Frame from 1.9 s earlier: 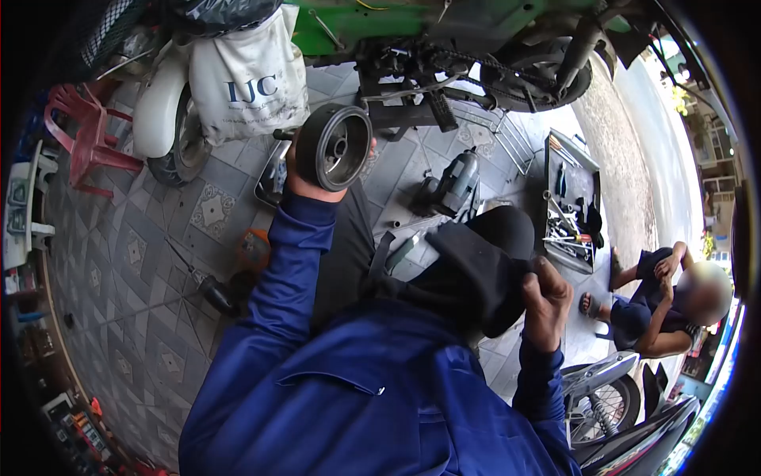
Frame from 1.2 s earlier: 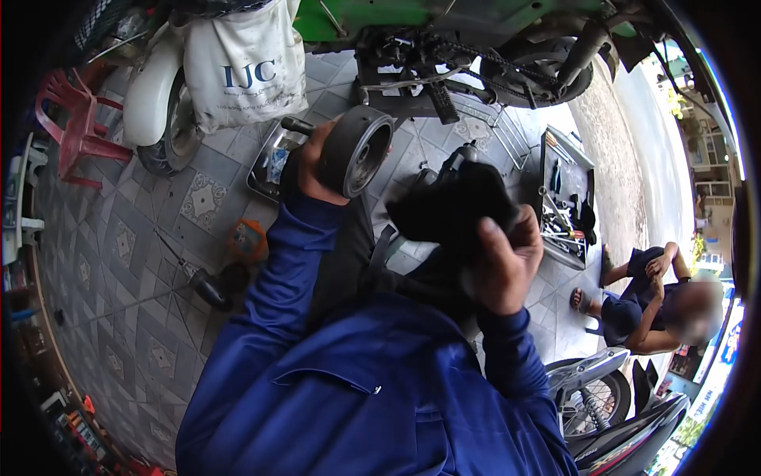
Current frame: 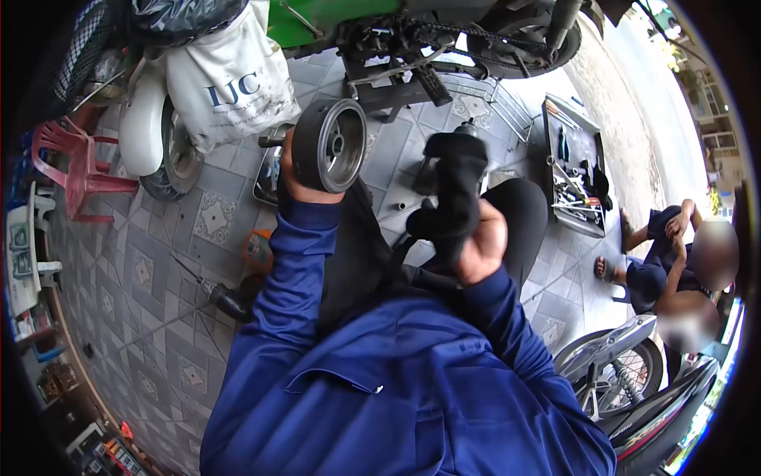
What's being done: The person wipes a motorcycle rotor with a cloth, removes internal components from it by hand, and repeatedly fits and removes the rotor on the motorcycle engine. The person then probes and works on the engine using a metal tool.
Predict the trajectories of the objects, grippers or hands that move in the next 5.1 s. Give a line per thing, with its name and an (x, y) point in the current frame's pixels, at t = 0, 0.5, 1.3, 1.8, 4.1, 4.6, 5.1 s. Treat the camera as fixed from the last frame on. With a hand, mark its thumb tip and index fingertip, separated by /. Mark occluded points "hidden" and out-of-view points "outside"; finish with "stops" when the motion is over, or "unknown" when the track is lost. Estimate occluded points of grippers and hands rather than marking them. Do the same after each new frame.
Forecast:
round metal flywheel rotor: (329, 145) (354, 154) (343, 136) (368, 143) (376, 149) (368, 146) (351, 142)
black cloth: (452, 196) (368, 210) (366, 97) (379, 181) (397, 194) (391, 179) (402, 160)
metal flywheel puller bolt: (272, 142) (287, 140) (284, 146) (310, 137) hidden hidden hidden
left hand: (285, 138)/(309, 113) (359, 159)/(343, 118) (320, 119)/(331, 107) (336, 117)/(362, 111) (366, 130)/(383, 118) (348, 121)/(372, 119) (336, 118)/(370, 112)
right hand: (474, 198)/(454, 168) (359, 177)/(356, 177) (364, 112)/(382, 88) (392, 153)/(400, 144) (411, 133)/(420, 121) (401, 178)/(402, 171) (451, 175)/(454, 141)

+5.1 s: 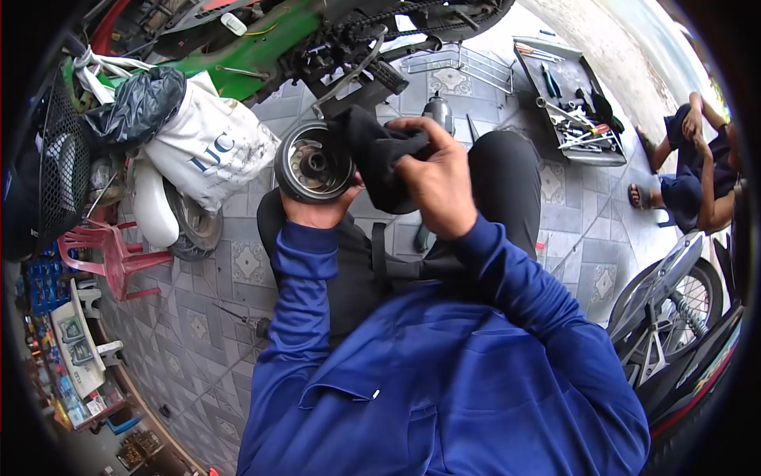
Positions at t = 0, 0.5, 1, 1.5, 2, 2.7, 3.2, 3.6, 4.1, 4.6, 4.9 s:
round metal flywheel rotor: (315, 162) (321, 163) (299, 166) (309, 171) (383, 159) (401, 155) (403, 193) (416, 168) (412, 160) (486, 160) (553, 168)
black cloth: (380, 157) (357, 189) (558, 113) (595, 100) stops
metal flywheel puller bolt: hidden (277, 163) (291, 163) (307, 163) (325, 163) (353, 148) (395, 180) (375, 140) (358, 159) (433, 156) (511, 158)
left hand: (293, 147)/(322, 130) (326, 151)/(337, 137) (272, 157)/(310, 136) (286, 152)/(323, 125) (328, 164)/(328, 122) (371, 151)/(360, 136) (408, 174)/(390, 114) (389, 100)/(402, 120) (332, 101)/(355, 129) (418, 146)/(402, 139) (448, 171)/(480, 144)
right hand: (395, 160)/(387, 127) (350, 181)/(339, 167) (613, 82)/(605, 69) (506, 75)/(500, 37) (413, 125)/(361, 141) (426, 122)/(379, 142) (412, 131)/(379, 196) (424, 123)/(386, 164) (437, 142)/(397, 121) (520, 143)/(466, 122) (583, 179)/(550, 122)

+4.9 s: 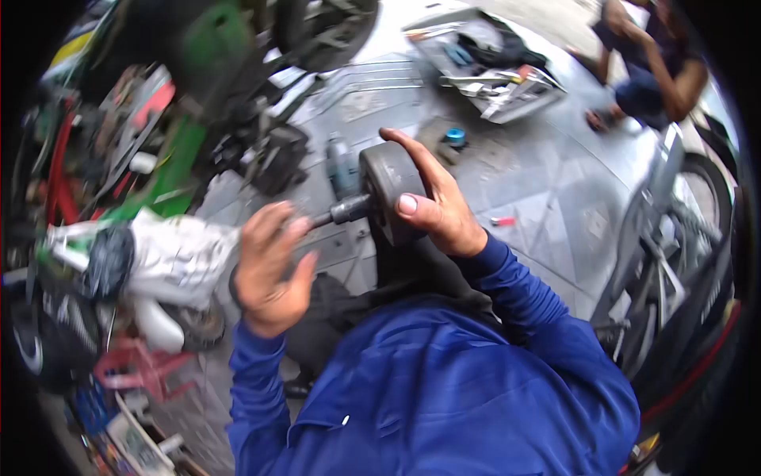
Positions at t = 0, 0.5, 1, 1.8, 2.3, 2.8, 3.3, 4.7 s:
round metal flywheel rotor: (394, 193) (551, 203) (540, 177) (301, 241) (326, 230) (340, 231) (353, 235) (330, 266)
metal flywheel puller bolt: (338, 213) (450, 178) (503, 164) (396, 202) (309, 237) (318, 250) (330, 252) (309, 292)
left hand: (299, 247)/(298, 221) (234, 269)/(227, 256) (388, 239)/(393, 197) (319, 244)/(310, 241) (310, 248)/(308, 238) (319, 266)/(314, 250) (331, 261)/(318, 241) (332, 294)/(328, 281)
right hand: (414, 197)/(391, 135) (539, 204)/(567, 186) (563, 171)/(549, 159) (308, 264)/(304, 187) (324, 204)/(320, 193) (336, 227)/(341, 193) (358, 225)/(345, 201) (331, 305)/(315, 228)

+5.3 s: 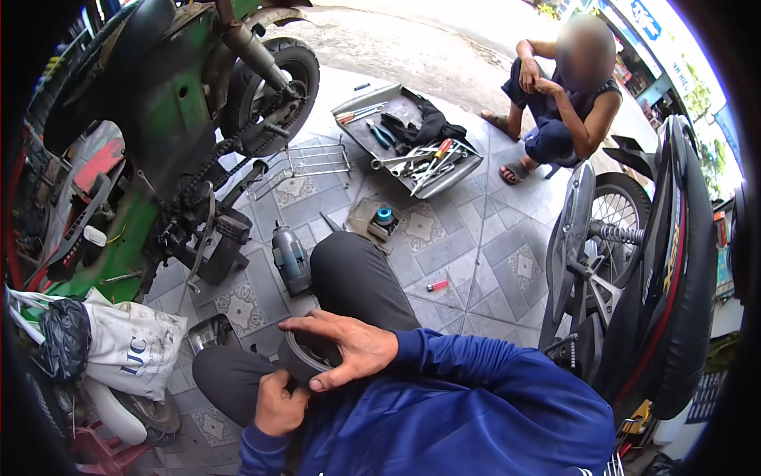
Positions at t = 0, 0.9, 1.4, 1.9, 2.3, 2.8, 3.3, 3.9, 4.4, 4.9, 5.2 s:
round metal flywheel rotor: (309, 355) (302, 350) (431, 259) (426, 268) (423, 273) (420, 278) (421, 282) (421, 282) (421, 282) (429, 268) (464, 255)
metal flywheel puller bolt: (291, 384) (289, 383) (281, 373) (267, 361) hidden hidden hidden (437, 202) hidden hidden hidden
left hand: (312, 384)/(310, 378) (296, 390)/(282, 379) (283, 370)/(279, 354) (274, 360)/(268, 351) (299, 327)/(296, 328) (318, 336)/(308, 337) (344, 312)/(338, 308) (353, 309)/(345, 302) (334, 348)/(328, 338) (339, 353)/(330, 338) (322, 366)/(309, 342)
right hand: (318, 387)/(288, 323) (311, 377)/(282, 320) (441, 255)/(432, 236) (425, 278)/(412, 280) (379, 306)/(385, 296) (418, 286)/(427, 264) (374, 276)/(374, 271) (438, 185)/(438, 189) (423, 287)/(435, 255) (419, 279)/(427, 257) (491, 245)/(452, 239)

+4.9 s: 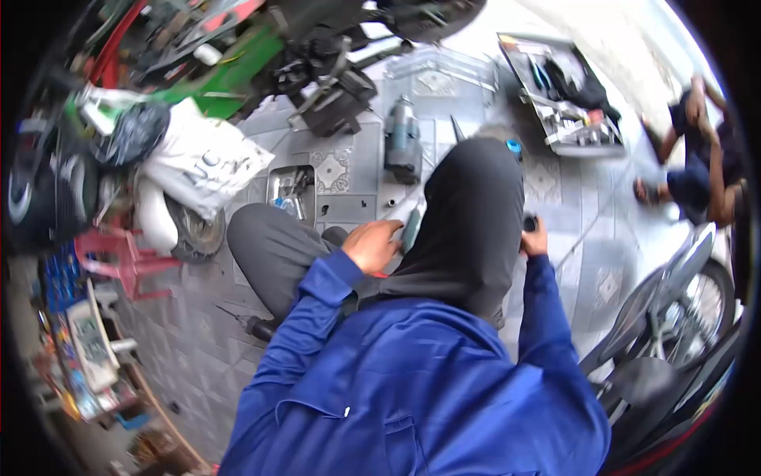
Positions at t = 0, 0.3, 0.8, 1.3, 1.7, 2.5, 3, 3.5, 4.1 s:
round metal flywheel rotor: (529, 224) (571, 222) (440, 85) (389, 80) (415, 118) (450, 144) (454, 152) (414, 156) (316, 121)
grey and teal impact wrench: (403, 140) (403, 140) (403, 140) (403, 140) (403, 140) (444, 85) (447, 83) (435, 87) (435, 87)
left hand: (399, 242)/(399, 225) (373, 239)/(374, 209) (368, 108)/(371, 120) (332, 106)/(347, 108) (412, 143)/(376, 121) (460, 85)/(435, 70) (464, 88)/(427, 65) (405, 226)/(361, 107) (316, 142)/(294, 111)
right hand: (514, 228)/(533, 212) (601, 227)/(567, 197) (501, 59)/(399, 48) (393, 64)/(373, 62) (463, 91)/(407, 76) (482, 115)/(421, 137) (516, 140)/(453, 115) (449, 108)/(378, 119) (355, 90)/(316, 118)

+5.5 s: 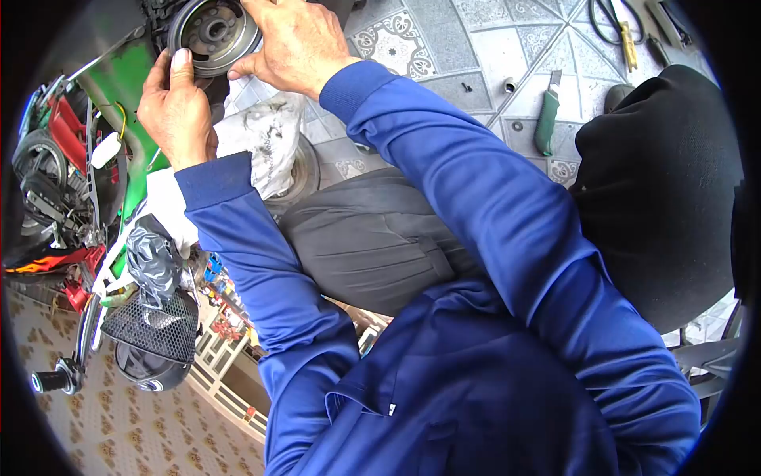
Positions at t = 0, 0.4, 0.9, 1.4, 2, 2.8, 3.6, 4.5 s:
round metal flywheel rotor: (216, 33) (215, 35) (211, 43) (215, 37) (215, 33) (220, 97) (222, 43) (216, 38)
left hand: (183, 49)/(174, 50) (185, 50)/(175, 52) (178, 57)/(167, 55) (176, 44)/(173, 41) (176, 33)/(169, 30) (214, 114)/(183, 104) (220, 49)/(182, 54) (193, 49)/(177, 44)
right hand: (243, 65)/outside (242, 67)/outside (226, 97)/outside (224, 82)/outside (225, 74)/outside (253, 130)/(244, 55) (241, 79)/(264, 55) (219, 90)/(261, 42)

